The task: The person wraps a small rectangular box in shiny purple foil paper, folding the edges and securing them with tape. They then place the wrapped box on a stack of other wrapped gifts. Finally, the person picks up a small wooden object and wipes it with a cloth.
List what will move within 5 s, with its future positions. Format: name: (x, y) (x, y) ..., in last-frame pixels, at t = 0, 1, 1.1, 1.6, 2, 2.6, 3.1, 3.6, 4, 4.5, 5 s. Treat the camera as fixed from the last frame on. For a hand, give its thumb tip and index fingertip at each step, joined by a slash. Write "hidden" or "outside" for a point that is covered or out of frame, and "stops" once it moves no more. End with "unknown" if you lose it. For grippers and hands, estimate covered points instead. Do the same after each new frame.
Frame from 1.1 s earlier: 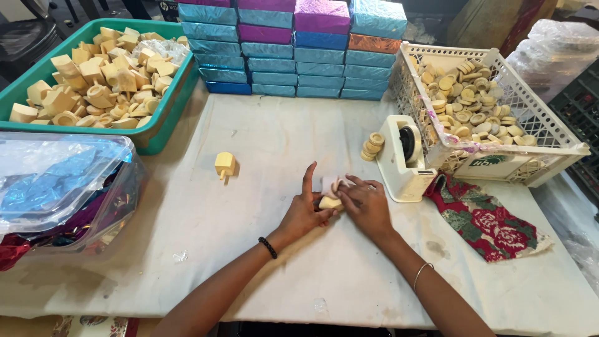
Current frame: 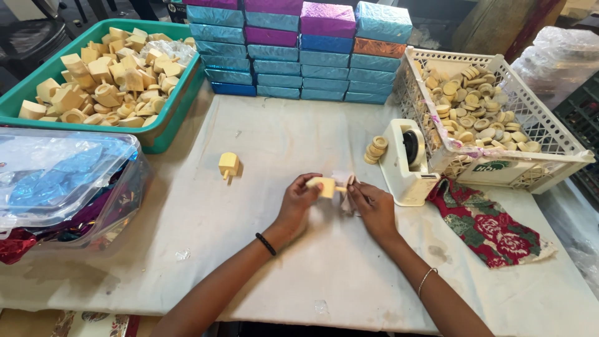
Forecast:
pale wooden spinning top: (322, 187) hidden hidden hidden hidden (363, 207) (329, 188) (251, 99) stops
pale wooden spinning top: (228, 164) (228, 164) (228, 164) (228, 164) (228, 164) (228, 164) (228, 164) (229, 159) (274, 170) hidden hidden
small pale pink cloth: (347, 192) (325, 197) (326, 198) (326, 205) (334, 206) (358, 198) (324, 216) (321, 215) (325, 212) (317, 195) (326, 207)
left hand: (320, 186)/(320, 176) (326, 199)/(333, 187) (327, 200)/(333, 189) (325, 199)/(334, 198) (333, 217)/(339, 216) (330, 215)/(355, 206) (304, 191)/(311, 182) (257, 169)/(237, 146) (268, 177)/(275, 167) (303, 196)/(310, 180) (315, 217)/(313, 212)
right hand: (351, 190)/(352, 189) (340, 206)/(336, 196) (338, 207)/(336, 197) (336, 207)/(330, 193) (345, 201)/(338, 191) (362, 191)/(352, 187) (343, 194)/(331, 213) (333, 200)/(325, 212) (339, 198)/(329, 205) (329, 208)/(328, 182) (321, 222)/(321, 196)

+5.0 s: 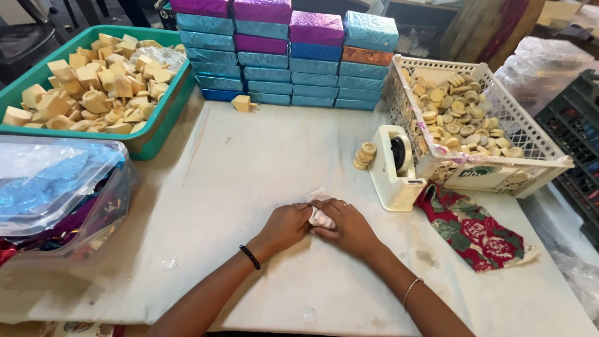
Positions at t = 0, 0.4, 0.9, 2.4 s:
small pale pink cloth: (320, 214) (316, 216) (309, 197) (332, 218)
left hand: (309, 224)/(307, 219) (301, 219)/(304, 222) (303, 204)/(305, 211) (329, 220)/(324, 228)
right hand: (314, 230)/(315, 203) (316, 227)/(313, 203) (328, 210)/(319, 189) (323, 232)/(328, 211)

